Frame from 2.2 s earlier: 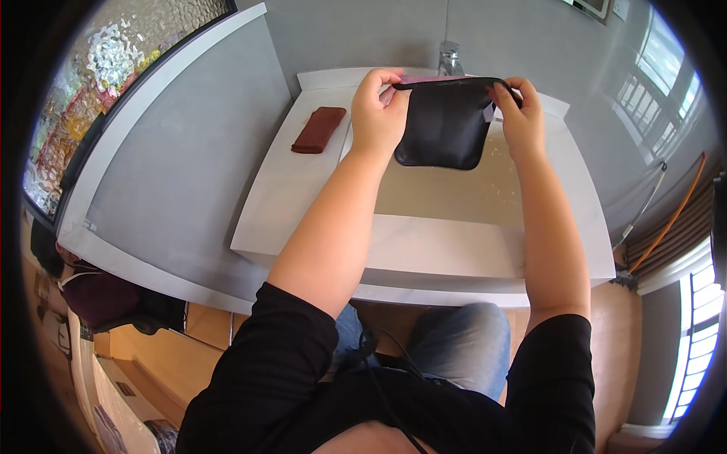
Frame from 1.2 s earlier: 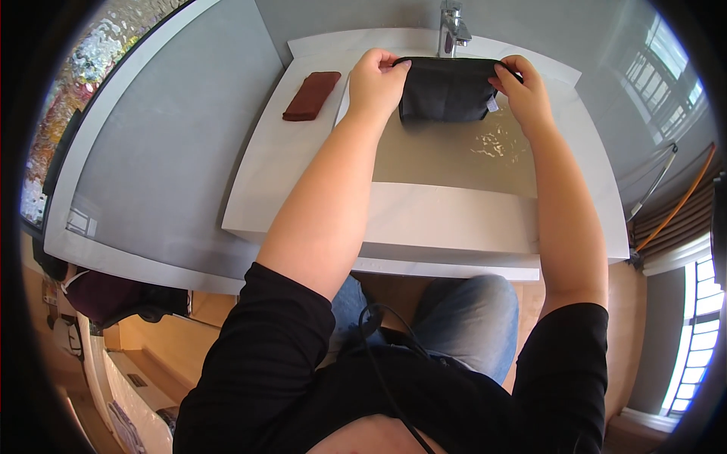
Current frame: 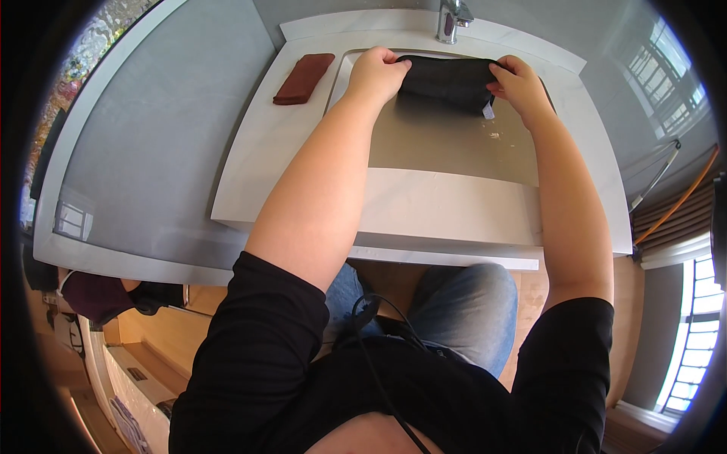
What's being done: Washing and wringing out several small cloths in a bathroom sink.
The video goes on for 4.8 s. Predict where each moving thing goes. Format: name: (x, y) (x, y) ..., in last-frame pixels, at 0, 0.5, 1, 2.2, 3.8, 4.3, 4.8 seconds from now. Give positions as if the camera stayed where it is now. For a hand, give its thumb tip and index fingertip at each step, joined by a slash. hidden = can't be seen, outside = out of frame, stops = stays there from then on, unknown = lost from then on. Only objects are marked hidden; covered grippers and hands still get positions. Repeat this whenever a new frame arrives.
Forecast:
black and purple cloth: (446, 86) (446, 94) (443, 94) (439, 107) stops
left hand: (410, 64)/(397, 64) (409, 77)/(398, 77) (406, 75)/(395, 75) (393, 97)/(399, 93) (391, 108)/(394, 104) (391, 114)/(392, 109) (393, 120)/(388, 115)
right hand: (492, 65)/(492, 70) (485, 73)/(486, 78) (484, 80)/(488, 85) (478, 105)/(483, 101) (488, 115)/(480, 114) (485, 119)/(478, 116) (485, 124)/(478, 118)

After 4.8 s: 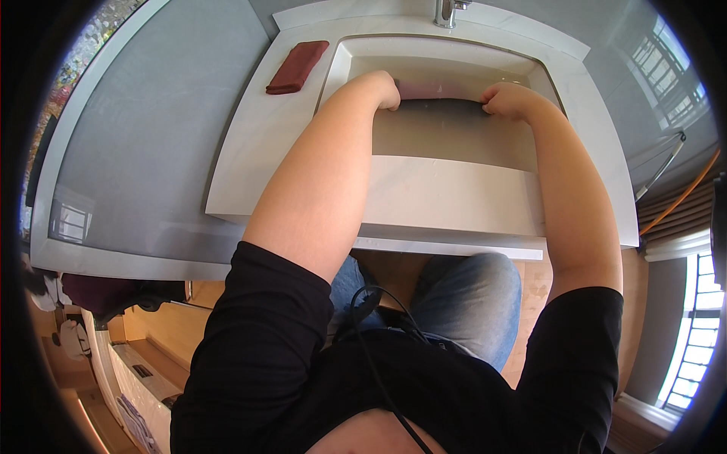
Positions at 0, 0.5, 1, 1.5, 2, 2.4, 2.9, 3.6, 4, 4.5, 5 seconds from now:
black and purple cloth: (441, 99) (441, 101) (439, 101) (439, 102) (439, 101) (439, 101) (439, 101) (435, 96) (468, 104) (448, 104) (443, 108)
left hand: (391, 107)/(386, 102) (392, 109)/(387, 103) (384, 110)/(387, 104) (390, 109)/(385, 106) (384, 111)/(388, 105) (385, 110)/(388, 105) (382, 111)/(385, 104) (389, 101)/(390, 96) (429, 83)/(426, 79) (406, 102)/(411, 97) (413, 95)/(404, 92)
right hand: (487, 110)/(480, 104) (488, 112)/(486, 110) (489, 113)/(487, 112) (488, 114)/(484, 111) (489, 113)/(487, 113) (489, 115)/(488, 115) (488, 114)/(485, 111) (484, 109)/(481, 108) (505, 110)/(508, 110) (475, 99)/(481, 96) (479, 102)/(475, 95)

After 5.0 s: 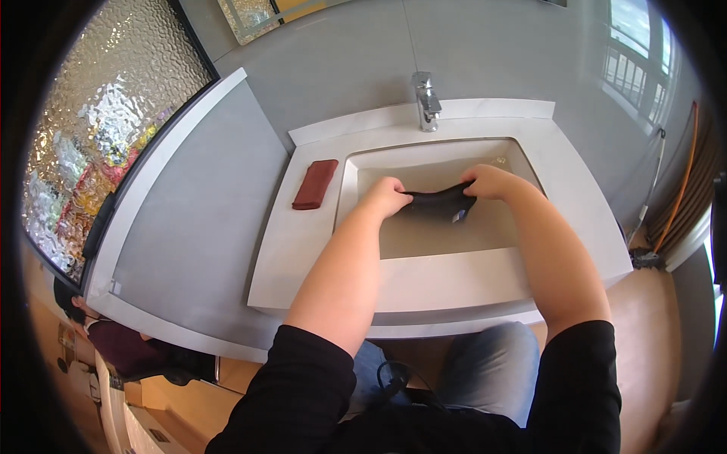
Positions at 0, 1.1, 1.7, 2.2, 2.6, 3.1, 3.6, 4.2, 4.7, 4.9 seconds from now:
black and purple cloth: (438, 204) (435, 164) (440, 211) (439, 196) (433, 165) (430, 192) (440, 206) (439, 167) (443, 185) (448, 198)
left hand: (412, 197)/(404, 196) (383, 128)/(380, 128) (414, 215)/(409, 211) (401, 186)/(398, 185) (388, 134)/(385, 129) (399, 171)/(396, 167) (406, 213)/(406, 209) (397, 134)/(394, 131) (408, 163)/(404, 161) (416, 203)/(415, 200)
right hand: (468, 192)/(464, 186) (484, 116)/(477, 115) (473, 201)/(473, 196) (476, 174)/(478, 171) (483, 113)/(483, 110) (462, 172)/(459, 165) (477, 206)/(473, 203) (488, 111)/(484, 109) (479, 139)/(478, 136) (484, 191)/(482, 189)

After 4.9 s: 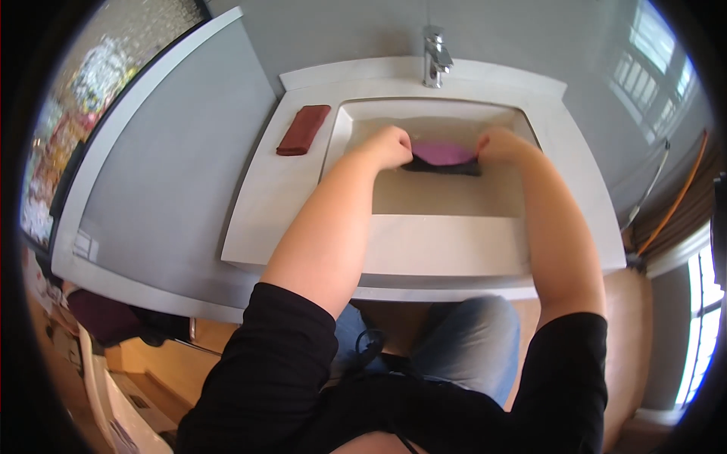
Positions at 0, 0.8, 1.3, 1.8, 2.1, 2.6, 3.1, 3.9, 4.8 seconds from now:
black and purple cloth: (443, 158) (432, 147) (444, 161) (441, 172) (439, 159) (437, 143) (431, 147) (440, 137) (465, 131)
left hand: (408, 158)/(408, 156) (397, 125)/(394, 126) (406, 169)/(406, 163) (395, 187)/(394, 188) (403, 141)/(402, 145) (408, 96)/(425, 95) (433, 108)/(424, 99) (413, 101)/(418, 86) (460, 156)/(456, 137)
right hand: (482, 156)/(480, 153) (472, 118)/(472, 122) (488, 168)/(486, 165) (484, 174)/(482, 170) (480, 126)/(480, 132) (472, 89)/(457, 95) (443, 118)/(426, 106) (467, 95)/(468, 79) (491, 75)/(488, 70)

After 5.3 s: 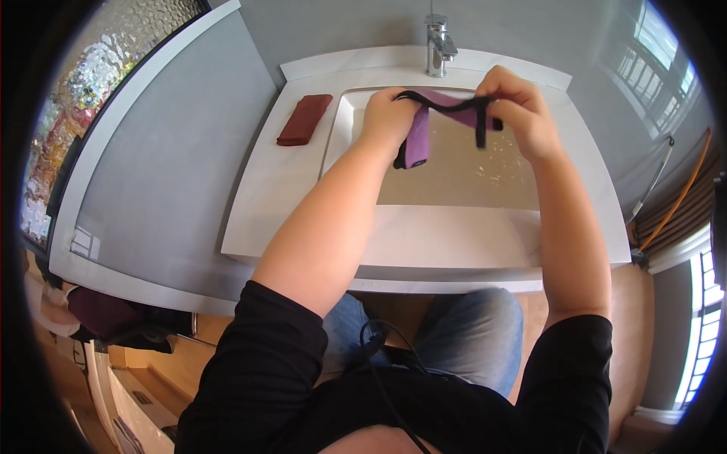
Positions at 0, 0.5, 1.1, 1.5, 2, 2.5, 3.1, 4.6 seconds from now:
black and purple cloth: (434, 113) (436, 137) (438, 134) (438, 128) (458, 117) (434, 114) (437, 138) (429, 129)
left hand: (424, 98)/(427, 99) (440, 111)/(440, 107) (435, 102)/(442, 99) (434, 110)/(442, 97) (428, 85)/(454, 96) (429, 105)/(423, 95) (431, 114)/(432, 105) (425, 156)/(425, 153)
right hand: (490, 106)/(481, 99) (458, 124)/(447, 110) (466, 103)/(454, 96) (466, 102)/(454, 97) (487, 86)/(476, 82) (481, 105)/(470, 101) (433, 172)/(422, 140) (436, 138)/(438, 121)

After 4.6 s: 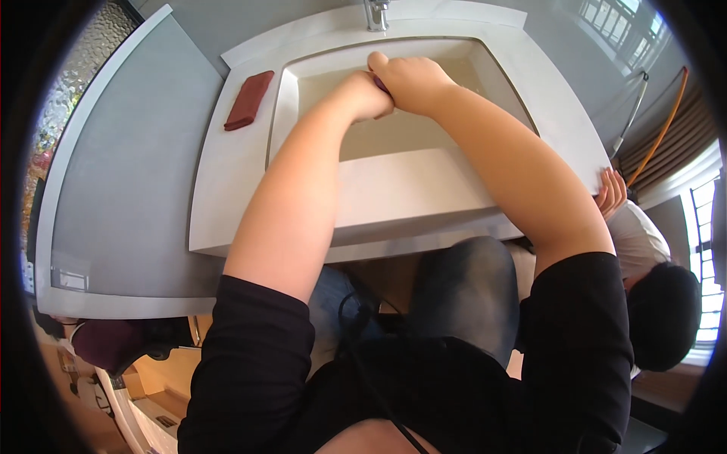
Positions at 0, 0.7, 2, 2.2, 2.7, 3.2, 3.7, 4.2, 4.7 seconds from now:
black and purple cloth: (381, 83) (414, 85) (393, 80) (395, 67) (413, 79) (405, 80) (392, 80) (393, 77) (390, 60)
left hand: (381, 111)/(380, 108) (389, 103)/(421, 66) (398, 109)/(390, 105) (391, 91)/(384, 71) (396, 84)/(424, 64) (386, 92)/(388, 88) (374, 109)/(379, 109) (381, 106)/(385, 107) (381, 70)/(379, 62)
right hand: (389, 90)/(389, 73) (417, 102)/(426, 101) (393, 80)/(396, 72) (401, 77)/(403, 66) (417, 96)/(423, 94) (398, 99)/(408, 90) (397, 82)/(402, 77) (400, 83)/(399, 75) (394, 67)/(397, 58)

